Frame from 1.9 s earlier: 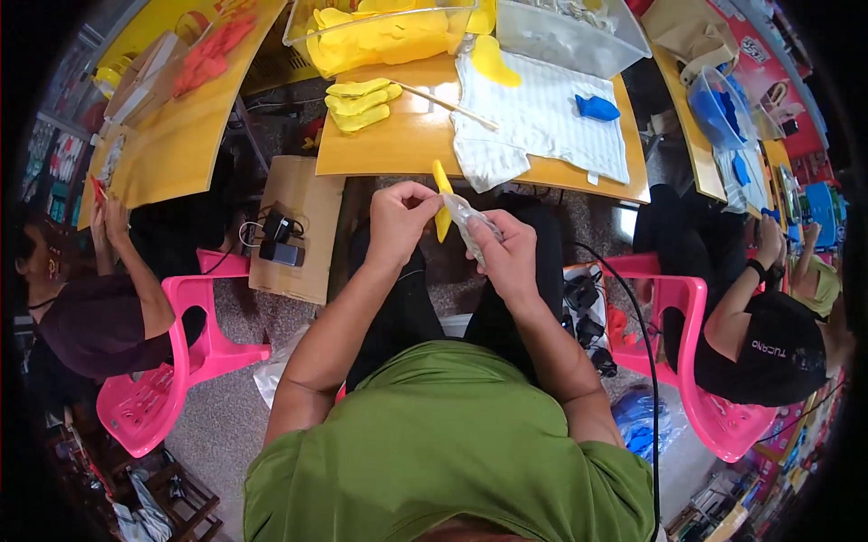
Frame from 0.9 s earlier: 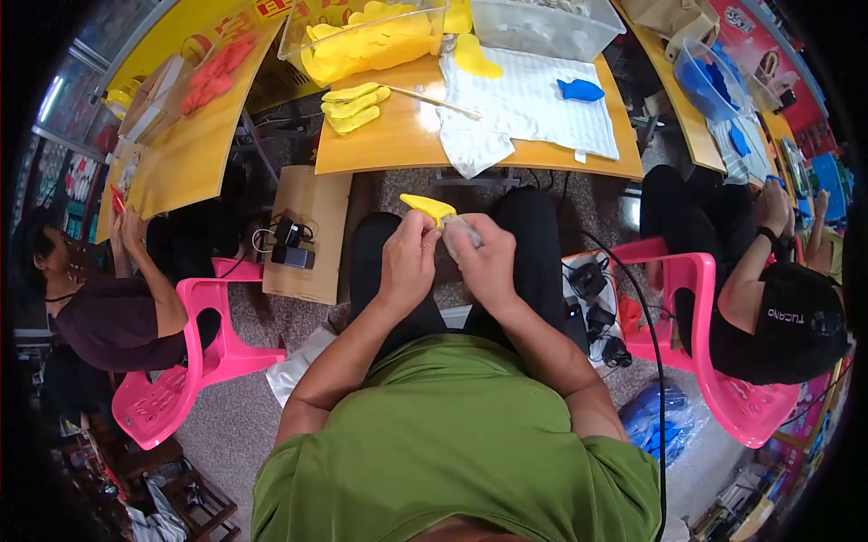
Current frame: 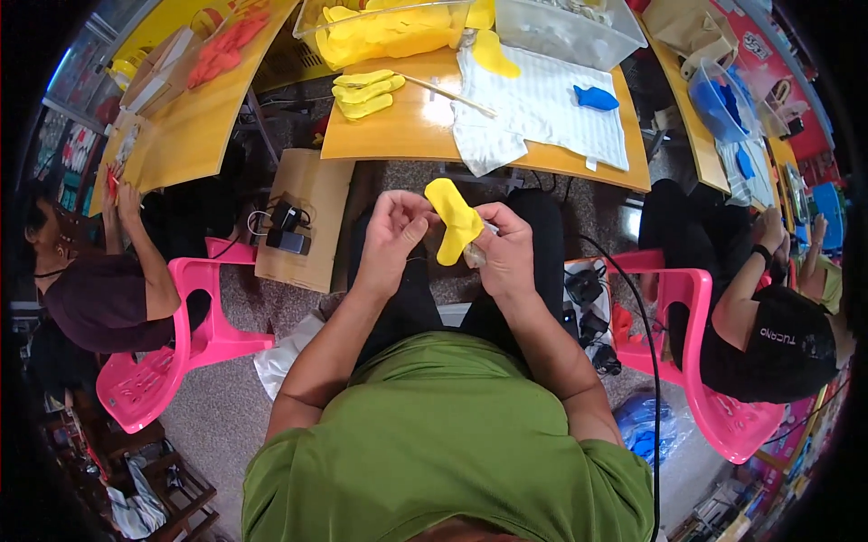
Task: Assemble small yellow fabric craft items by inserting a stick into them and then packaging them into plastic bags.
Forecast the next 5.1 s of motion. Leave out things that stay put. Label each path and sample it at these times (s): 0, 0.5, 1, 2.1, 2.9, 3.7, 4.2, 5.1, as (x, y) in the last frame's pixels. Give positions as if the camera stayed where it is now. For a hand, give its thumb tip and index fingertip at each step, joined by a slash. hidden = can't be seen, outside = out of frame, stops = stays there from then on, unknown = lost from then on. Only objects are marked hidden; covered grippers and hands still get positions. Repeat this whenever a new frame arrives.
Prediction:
yellow banana-shaped fabric shell: (457, 221) (452, 233) (439, 240) (440, 247) (435, 244) (424, 247) (437, 246) (444, 259)
small plastic bag of filling: (475, 252) (470, 259) (466, 256) (463, 268) (453, 284) (445, 283) stops
left hand: (429, 219)/(424, 212) (451, 242)/(451, 234) (440, 246)/(444, 223) (442, 267)/(429, 265) (442, 265)/(441, 270) (438, 267)/(428, 268) (440, 266)/(428, 261) (431, 262)/(428, 268)
right hand: (467, 225)/(466, 219) (460, 236)/(458, 229) (449, 255)/(440, 241) (456, 270)/(454, 259) (458, 268)/(457, 255) (454, 278)/(438, 259) (457, 264)/(461, 257) (443, 293)/(452, 277)

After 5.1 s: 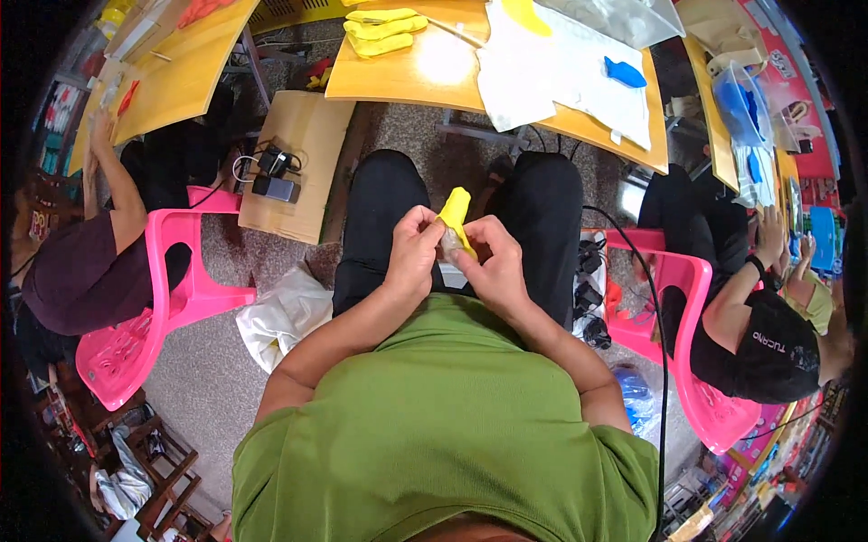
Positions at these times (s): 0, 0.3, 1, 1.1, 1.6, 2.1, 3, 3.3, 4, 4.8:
yellow banana-shaped fabric shell: (456, 215) (461, 216) (458, 217) (458, 217) (453, 226) (459, 213) (443, 205) (442, 233) (426, 212) (432, 223)
small plastic bag of filling: (452, 244) (449, 238) (453, 249) (452, 250) (441, 240) (467, 233) (446, 238) (430, 241) (420, 229) (421, 240)
left hand: (440, 218)/(437, 223) (454, 233)/(451, 233) (450, 233)/(449, 228) (452, 235)/(451, 227) (444, 236)/(433, 238) (448, 226)/(455, 232) (442, 222)/(432, 205) (440, 239)/(429, 214) (430, 231)/(420, 204) (429, 234)/(424, 210)
right hand: (453, 252)/(464, 236) (461, 246)/(470, 236) (474, 234)/(479, 231) (472, 236)/(478, 231) (462, 251)/(468, 249) (472, 238)/(476, 226) (466, 241)/(472, 222) (457, 242)/(443, 220) (449, 236)/(454, 230) (449, 243)/(455, 239)

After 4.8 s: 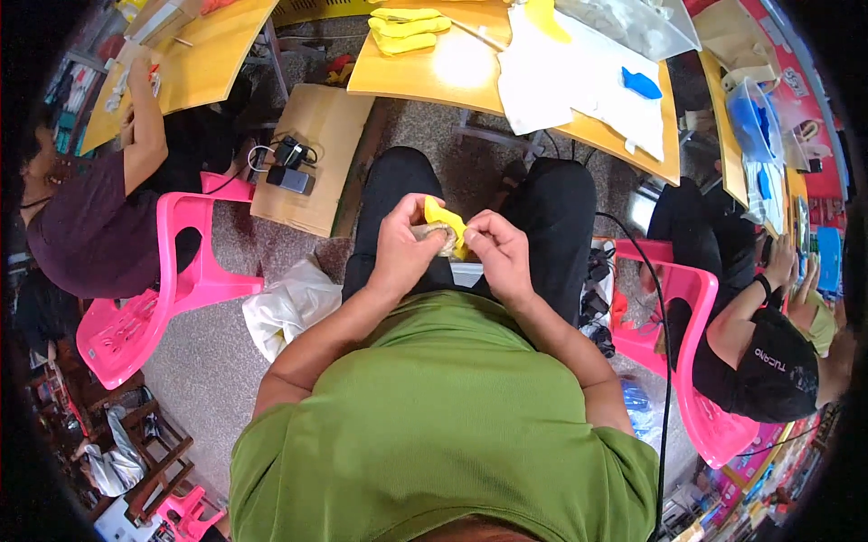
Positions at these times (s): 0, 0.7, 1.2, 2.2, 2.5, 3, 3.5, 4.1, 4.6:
yellow banana-shaped fabric shell: (446, 221) (446, 214) (448, 221) (469, 208) (458, 211) (458, 216) (454, 207) (457, 226) (460, 231)
small plastic bag of filling: (435, 237) (438, 242) (441, 247) (455, 236) (457, 246) (451, 250) (456, 233) (469, 227) (478, 228)
left hand: (443, 231)/(439, 208) (445, 237)/(441, 212) (450, 245)/(451, 221) (453, 227)/(448, 211) (455, 243)/(454, 236) (446, 225)/(442, 226) (437, 217)/(446, 232) (454, 238)/(444, 240) (456, 235)/(444, 216)
right hand: (462, 241)/(468, 238) (460, 244)/(462, 235) (467, 244)/(471, 240) (478, 233)/(480, 232) (469, 236)/(473, 234) (453, 247)/(460, 239) (459, 238)/(470, 218) (465, 232)/(470, 226) (472, 228)/(477, 229)

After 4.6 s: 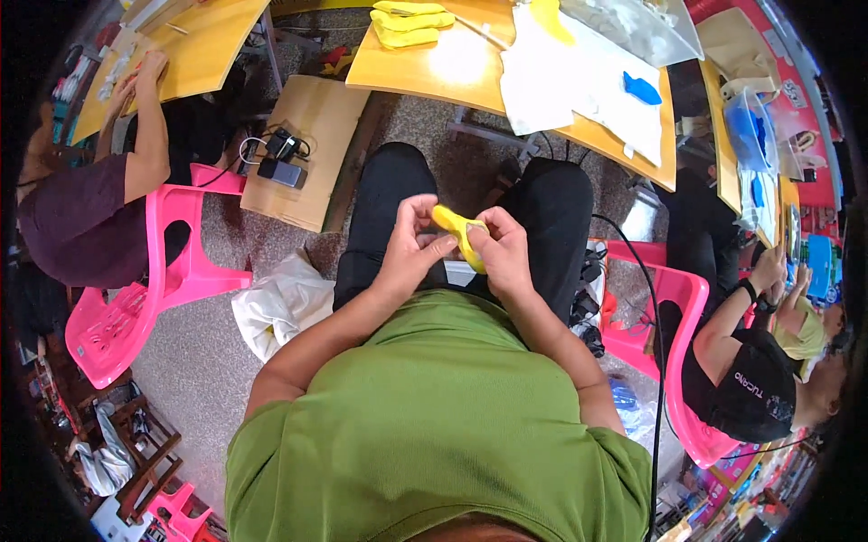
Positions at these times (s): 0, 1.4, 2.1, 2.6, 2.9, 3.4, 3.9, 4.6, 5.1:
yellow banana-shaped fabric shell: (458, 230) (489, 250) (481, 252) (461, 259) (464, 259) (460, 279) (460, 271) (466, 255) (472, 248)
small plastic bag of filling: (476, 228) (472, 240) (467, 236) (466, 257) (476, 254) hidden hidden hidden hidden
left hand: (454, 234)/(443, 214) (438, 273)/(435, 211) (471, 279)/(476, 235) (465, 272)/(463, 257) (458, 263)/(473, 245) (458, 298)/(446, 273) (460, 291)/(452, 267) (466, 270)/(464, 251) (461, 278)/(463, 231)
right hand: (470, 227)/(475, 229) (486, 256)/(493, 234) (490, 258)/(489, 238) (477, 280)/(475, 260) (479, 277)/(487, 263) (468, 283)/(477, 276) (471, 278)/(484, 270) (485, 253)/(497, 241) (490, 244)/(488, 245)

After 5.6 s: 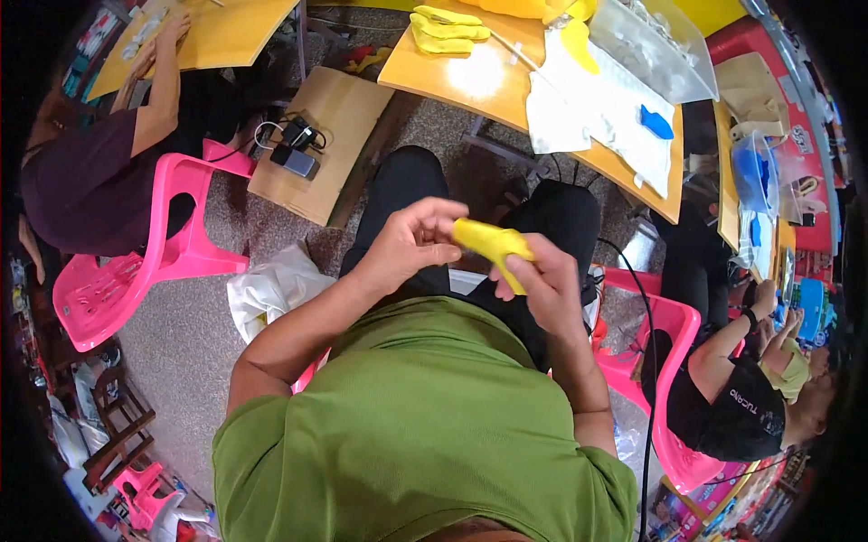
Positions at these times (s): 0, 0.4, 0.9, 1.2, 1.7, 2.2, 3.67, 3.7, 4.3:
yellow banana-shaped fabric shell: (494, 245) (492, 236) (471, 233) (474, 231) (471, 240) (471, 231) (481, 248) (481, 248) (481, 240)
left hand: (460, 253)/(464, 211) (458, 283)/(475, 234) (458, 235)/(463, 226) (453, 225)/(461, 221) (462, 248)/(467, 232) (464, 241)/(473, 225) (474, 236)/(471, 231) (474, 235)/(471, 231) (473, 221)/(473, 218)
right hand: (509, 258)/(499, 248) (503, 249)/(499, 231) (485, 259)/(486, 246) (492, 255)/(491, 246) (494, 259)/(489, 249) (497, 247)/(493, 244) (488, 249)/(489, 244) (488, 250)/(490, 245) (492, 240)/(494, 239)

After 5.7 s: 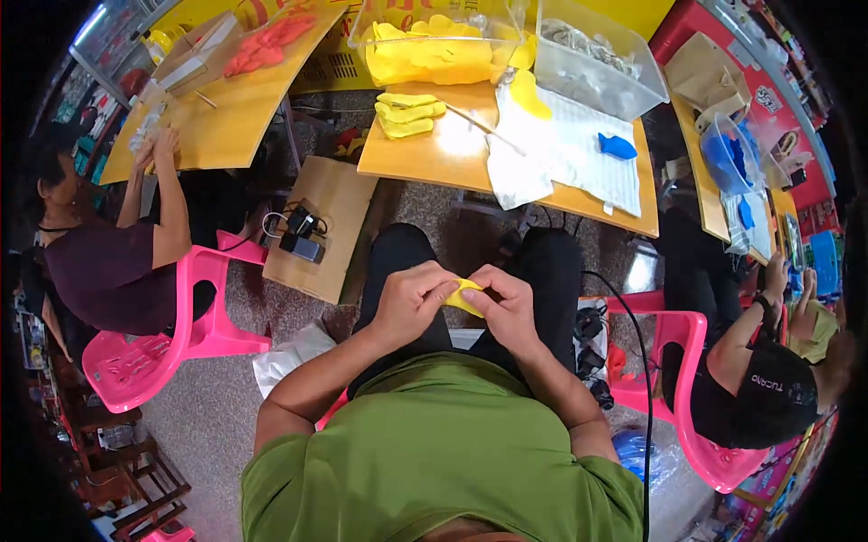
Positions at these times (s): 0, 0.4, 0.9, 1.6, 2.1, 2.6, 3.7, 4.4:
yellow banana-shaped fabric shell: (464, 295) (460, 289) (414, 131) (400, 134) stops
small plastic bag of filling: hidden hidden hidden hidden hidden (579, 54) (441, 256) (441, 289)
left hand: (454, 285)/(455, 282) (461, 294)/(454, 286) (392, 249)/(396, 251) (408, 249)/(409, 250) (439, 264)/(436, 261) (440, 261)/(436, 257) (430, 247)/(433, 233) (441, 293)/(433, 271)
right hand: (465, 293)/(470, 293) (466, 287)/(468, 287) (435, 143)/(445, 144) (421, 112)/(428, 104) (590, 46)/(589, 48) (580, 58)/(589, 55) (459, 238)/(454, 241) (450, 275)/(446, 273)

